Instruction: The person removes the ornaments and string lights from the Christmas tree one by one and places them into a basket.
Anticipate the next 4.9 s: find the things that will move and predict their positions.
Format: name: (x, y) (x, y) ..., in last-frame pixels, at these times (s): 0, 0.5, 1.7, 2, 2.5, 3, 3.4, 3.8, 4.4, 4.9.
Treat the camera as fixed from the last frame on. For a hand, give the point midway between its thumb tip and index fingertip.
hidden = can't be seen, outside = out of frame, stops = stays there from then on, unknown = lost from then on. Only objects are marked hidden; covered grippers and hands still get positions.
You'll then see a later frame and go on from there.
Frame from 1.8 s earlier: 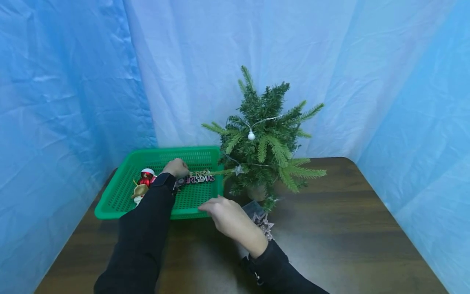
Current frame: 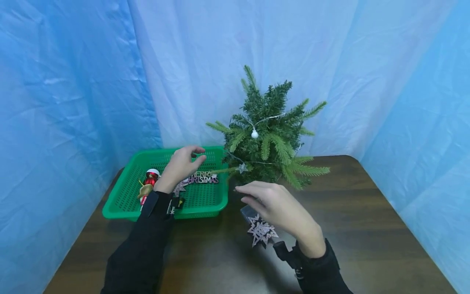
left hand: (204, 154) (205, 167) (253, 211) (262, 218) (262, 223) (261, 221) (263, 222) (266, 222) (263, 220) (259, 219)
right hand: (236, 195) (267, 204) (275, 200) (275, 201) (274, 202) stops

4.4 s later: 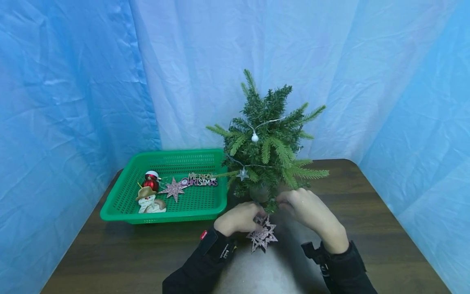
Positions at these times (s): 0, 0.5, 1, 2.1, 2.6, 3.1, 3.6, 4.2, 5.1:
pink glitter openwork star ornament: (262, 234) (260, 236) (262, 238) (262, 232) (262, 230) (260, 230) (258, 230) (258, 229) (259, 221)
left hand: (263, 223) (259, 222) (260, 224) (264, 220) (262, 219) (260, 219) (258, 220) (256, 220) (254, 210)

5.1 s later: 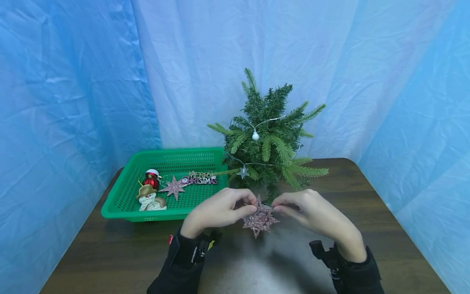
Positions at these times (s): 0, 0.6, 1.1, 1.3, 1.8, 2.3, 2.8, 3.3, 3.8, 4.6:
pink glitter openwork star ornament: (259, 218) (259, 218) (249, 215) (237, 206) (191, 172) (189, 159) (197, 172) (192, 190) (193, 196) (195, 199)
left hand: (254, 208) (254, 207) (240, 201) (225, 195) (175, 168) (178, 150) (192, 163) (191, 179) (190, 186) (195, 190)
right hand: (272, 208) (269, 211) (259, 204) (252, 197) (219, 218) (207, 217) (204, 214) (205, 209) stops

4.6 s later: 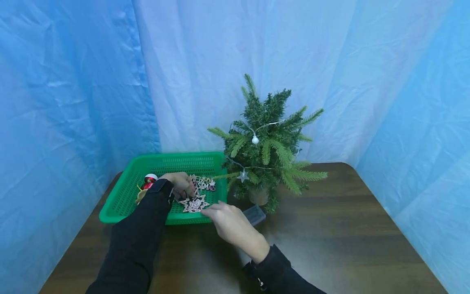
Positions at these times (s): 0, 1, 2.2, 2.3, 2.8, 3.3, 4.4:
left hand: (194, 194) (195, 191) (207, 151) (208, 145) (218, 128) (242, 129) (243, 129)
right hand: (204, 212) (205, 212) (263, 178) (275, 173) (319, 149) (308, 132) (297, 139)

